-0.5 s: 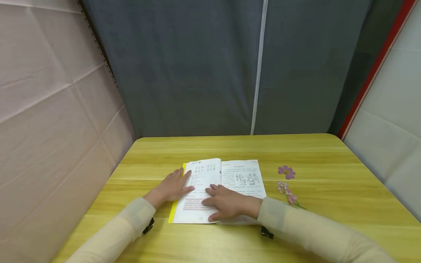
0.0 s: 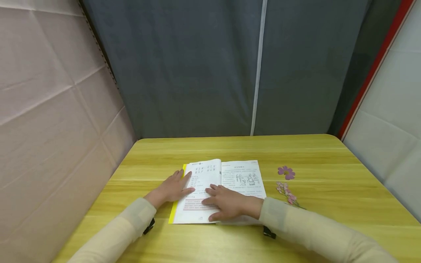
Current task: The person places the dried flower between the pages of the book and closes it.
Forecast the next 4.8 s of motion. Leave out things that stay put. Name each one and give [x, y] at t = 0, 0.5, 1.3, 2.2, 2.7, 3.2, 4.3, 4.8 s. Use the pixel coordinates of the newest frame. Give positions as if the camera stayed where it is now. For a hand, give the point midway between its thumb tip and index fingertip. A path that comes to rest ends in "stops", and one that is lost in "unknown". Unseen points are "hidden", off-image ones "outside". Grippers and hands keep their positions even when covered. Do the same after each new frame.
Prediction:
pink dried flower sprig: [287, 194] [287, 194] [287, 194] [287, 194] [285, 191] [285, 190] [280, 181] [260, 176]
right hand: [204, 213] [213, 205] [264, 178] [291, 195] [290, 198] [289, 198] [285, 186] [264, 181]

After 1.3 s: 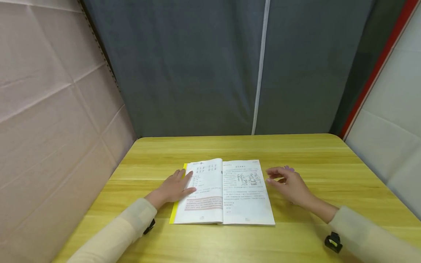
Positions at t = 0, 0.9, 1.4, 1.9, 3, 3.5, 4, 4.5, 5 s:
pink dried flower sprig: [289, 193] [289, 193] [288, 192] [287, 191] [283, 182] [263, 176] [244, 176] [234, 179] [229, 183]
right hand: [267, 178] [294, 195] [292, 198] [292, 199] [287, 187] [267, 181] [247, 181] [236, 183] [231, 187]

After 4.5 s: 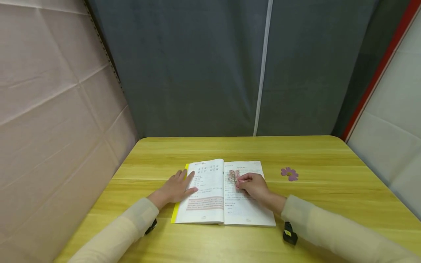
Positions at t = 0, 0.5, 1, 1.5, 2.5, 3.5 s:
right hand: [238, 184] [232, 188] [231, 188] [242, 178] [251, 169] [252, 166]

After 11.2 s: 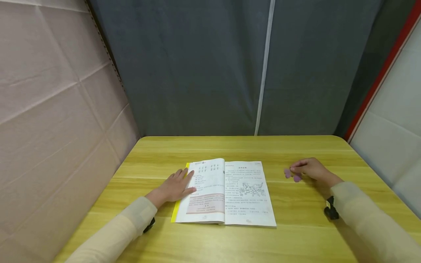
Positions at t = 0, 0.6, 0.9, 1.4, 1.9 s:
purple pressed flower: [293, 173] [285, 171] [273, 171] [249, 178] [237, 185]
right hand: [292, 169] [284, 165] [273, 164] [246, 171] [235, 179]

